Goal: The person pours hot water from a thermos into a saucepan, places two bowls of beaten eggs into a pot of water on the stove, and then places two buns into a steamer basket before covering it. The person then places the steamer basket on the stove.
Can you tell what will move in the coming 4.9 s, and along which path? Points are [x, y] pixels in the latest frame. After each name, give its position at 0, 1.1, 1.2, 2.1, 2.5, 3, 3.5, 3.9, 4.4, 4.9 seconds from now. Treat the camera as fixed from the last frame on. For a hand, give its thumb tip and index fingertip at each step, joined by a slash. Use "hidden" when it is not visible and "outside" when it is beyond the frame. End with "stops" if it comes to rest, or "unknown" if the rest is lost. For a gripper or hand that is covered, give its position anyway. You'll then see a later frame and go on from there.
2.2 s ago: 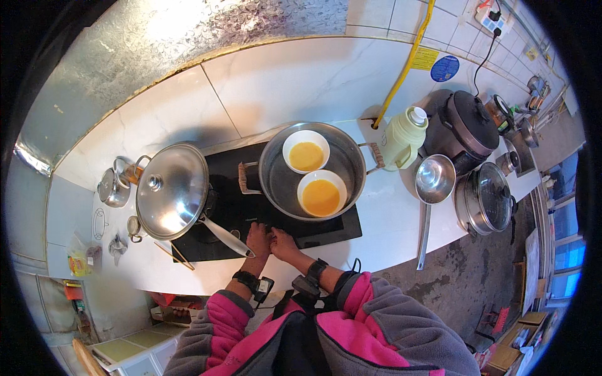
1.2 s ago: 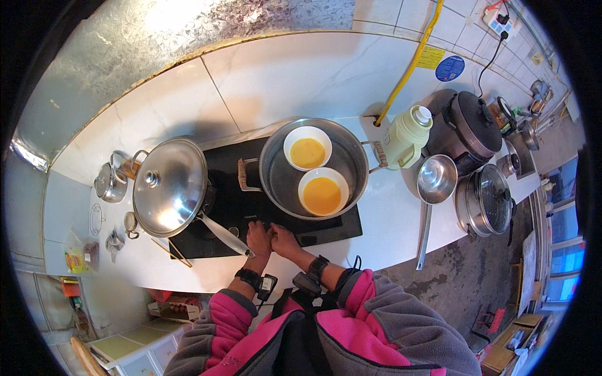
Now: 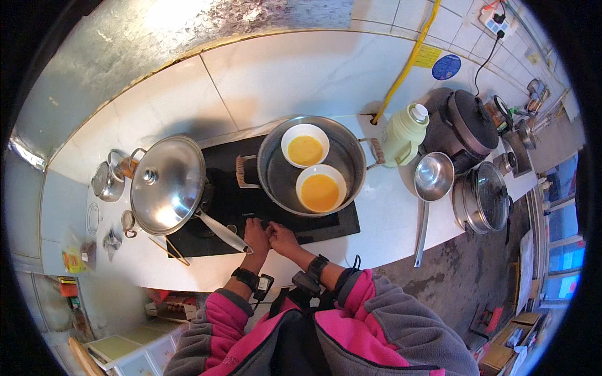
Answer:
left hand: [269, 228]/[259, 221] [304, 230]/[297, 229] [320, 231]/[313, 231] [442, 238]/[437, 238] [459, 234]/[454, 232] [478, 215]/[470, 215] [470, 207]/[464, 208] [462, 206]/[455, 210] [463, 204]/[462, 215] [464, 213]/[455, 210]
right hand: [271, 235]/[269, 227] [304, 236]/[305, 225] [319, 238]/[320, 226] [444, 242]/[443, 234] [462, 236]/[461, 229] [480, 212]/[483, 207] [486, 195]/[492, 187] [484, 190]/[492, 182] [490, 190]/[497, 184] [500, 193]/[506, 188]

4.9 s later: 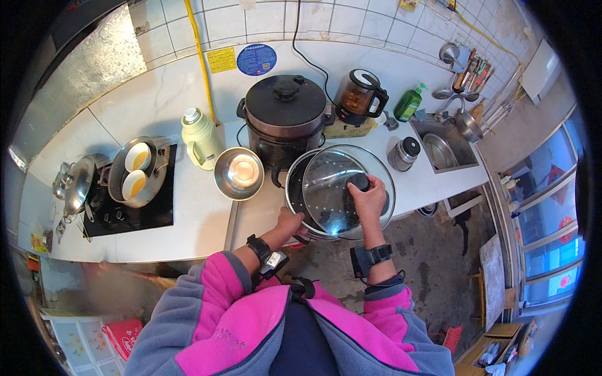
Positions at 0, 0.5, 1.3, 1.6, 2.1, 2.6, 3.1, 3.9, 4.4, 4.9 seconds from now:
glass lid with black knob: [348, 191] [368, 189] [350, 191] [341, 193] [324, 198] stops
steel steamer basket with black handles: [325, 196] [320, 198] [261, 218] [236, 226] [216, 232] [210, 226] [208, 218] [170, 209] [176, 207] [243, 230]
left hand: [302, 215]/[295, 212] [292, 219]/[294, 212] [223, 248]/[226, 243] [202, 261]/[204, 255] [192, 270]/[193, 270] [190, 266]/[192, 267] [189, 259]/[191, 259] [150, 243]/[155, 244] [151, 242]/[155, 244] [194, 246]/[198, 245]
right hand: [351, 185]/[368, 178] [373, 181]/[389, 177] [355, 181]/[369, 178] [343, 185]/[356, 182] [323, 192]/[338, 185] [322, 197]/[336, 191] [318, 189]/[335, 181] [236, 194]/[235, 195] [241, 208]/[244, 200] [308, 263]/[315, 256]

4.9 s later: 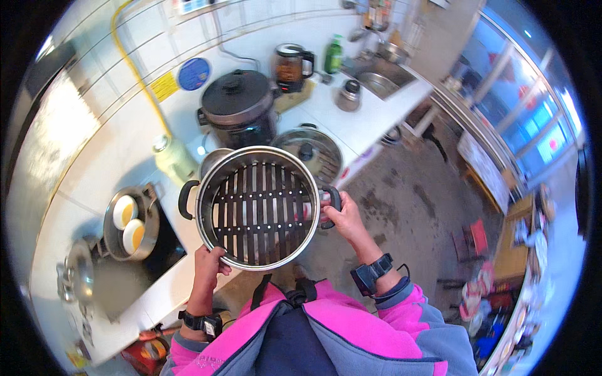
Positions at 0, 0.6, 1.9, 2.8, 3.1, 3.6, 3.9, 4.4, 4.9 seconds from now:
steel steamer basket with black handles: [258, 208] [364, 251] [490, 245] [506, 202] [510, 194] [518, 200] [522, 200] [528, 218] [536, 228]
left hand: [220, 252]/[223, 251] [312, 255]/[311, 256] [474, 227]/[471, 229] [495, 189]/[494, 191] [500, 179]/[498, 180] [512, 182]/[511, 183] [517, 183]/[515, 183] [526, 201]/[524, 201] [536, 215]/[534, 214]
right hand: [325, 206]/[327, 198] [404, 285]/[406, 283] [491, 282]/[493, 282] [510, 229]/[509, 231] [513, 220]/[513, 222] [517, 226]/[516, 229] [523, 222]/[521, 226] [525, 234]/[525, 236] [531, 232]/[531, 235]

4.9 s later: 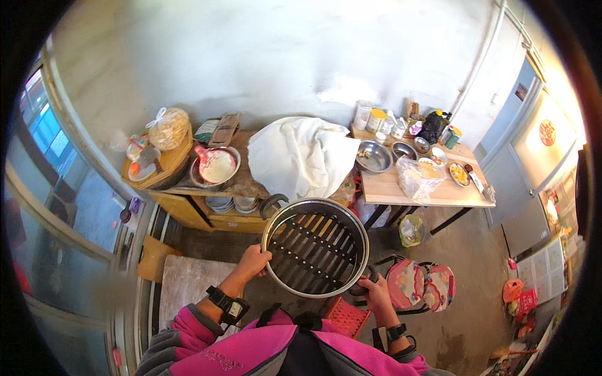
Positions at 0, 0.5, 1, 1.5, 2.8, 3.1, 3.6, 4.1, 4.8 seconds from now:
steel steamer basket with black handles: [315, 248] [347, 223] [365, 196] [373, 182] [375, 163] [374, 166] [375, 167] [342, 136] [305, 129]
white cloth: [301, 157] [301, 157] [301, 153] [307, 143] [293, 136] [297, 129] [264, 134] stops
left hand: [271, 255]/[268, 258] [297, 208]/[302, 229] [310, 195]/[313, 199] [292, 146]/[296, 146] [300, 152]/[303, 140] [316, 154]/[313, 142] [332, 174]/[333, 160] [308, 133]/[306, 132] [276, 136]/[272, 132]
right hand: [362, 281]/[364, 275] [386, 263]/[386, 255] [402, 230]/[403, 227] [405, 220]/[407, 218] [406, 196]/[408, 197] [405, 200]/[408, 201] [404, 202]/[407, 202] [379, 164]/[380, 164] [339, 131]/[338, 132]

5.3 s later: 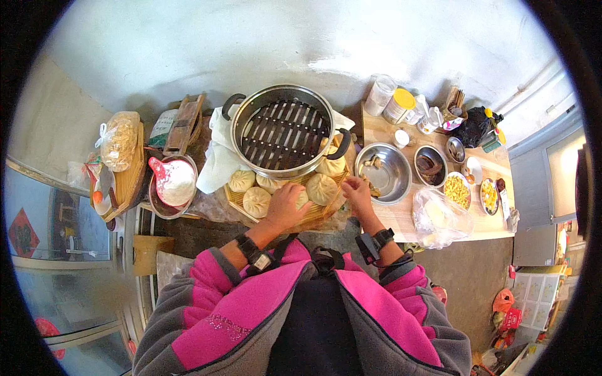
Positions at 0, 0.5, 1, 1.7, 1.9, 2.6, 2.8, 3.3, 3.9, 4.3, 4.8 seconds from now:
pleated steamed bun: [322, 189] [324, 188] [326, 194] [284, 146] [286, 142] [318, 174] [322, 185] [317, 184] [308, 183] stops
pleated steamed bun: [297, 197] [297, 197] [297, 197] [297, 197] [297, 197] [297, 197] [297, 197] [297, 197] [288, 199] [290, 198] [286, 144]
left hand: [308, 201]/[301, 189] [327, 202]/[312, 177] [328, 212]/[321, 179] [299, 164]/[289, 130] [302, 160]/[291, 130] [330, 198]/[317, 163] [332, 207]/[322, 177] [311, 200]/[304, 182] [296, 214]/[282, 193] [300, 214]/[287, 192] [284, 165]/[277, 135]
right hand: [342, 183]/[344, 180] [325, 192]/[327, 182] [324, 202]/[337, 188] [299, 155]/[310, 140] [301, 151]/[309, 137] [332, 190]/[337, 175] [334, 198]/[338, 184] [332, 196]/[337, 181] [300, 208]/[296, 183] [302, 210]/[302, 185] [296, 160]/[300, 129]

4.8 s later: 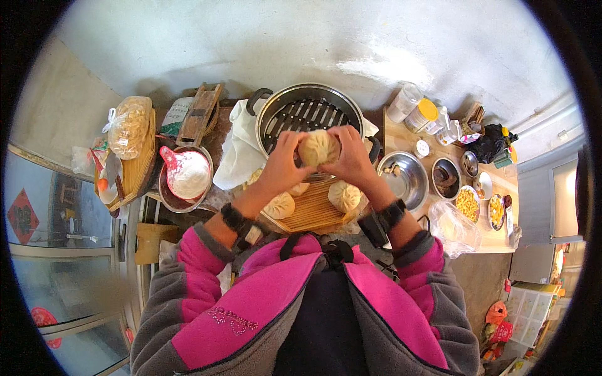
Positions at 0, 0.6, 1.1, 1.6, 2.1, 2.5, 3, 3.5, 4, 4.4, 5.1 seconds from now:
steel steamer basket with black handles: [309, 129] [309, 129] [309, 129] [309, 129] [309, 129] [309, 129] [309, 129] [309, 129] [310, 134] [310, 136] [340, 142]
white cloth: [238, 149] [238, 149] [238, 149] [238, 149] [238, 149] [238, 149] [238, 149] [238, 149] [238, 149] [236, 137] [252, 135]
pleated steamed bun: [319, 149] [312, 151] [313, 152] [313, 152] [313, 152] [313, 152] [313, 152] [313, 152] [313, 152] [313, 154] [328, 165]
pleated steamed bun: [278, 204] [278, 204] [278, 202] [278, 201] [277, 202] [282, 144] [291, 130] [291, 132] [291, 132] [291, 132] [317, 130]
left hand: [312, 169]/[307, 138] [305, 154]/[304, 141] [276, 198]/[268, 188] [279, 216]/[267, 192] [278, 222]/[264, 190] [279, 161]/[268, 130] [297, 142]/[286, 127] [266, 124]/[259, 111] [262, 127]/[251, 114] [250, 114]/[249, 118] [261, 131]/[252, 119]
right hand: [324, 165]/[332, 134] [324, 151]/[320, 139] [308, 214]/[305, 202] [292, 212]/[291, 193] [292, 215]/[295, 195] [298, 152]/[300, 133] [303, 140]/[304, 126] [348, 145]/[351, 132] [362, 165]/[362, 159] [359, 161]/[354, 154] [381, 197]/[384, 193]

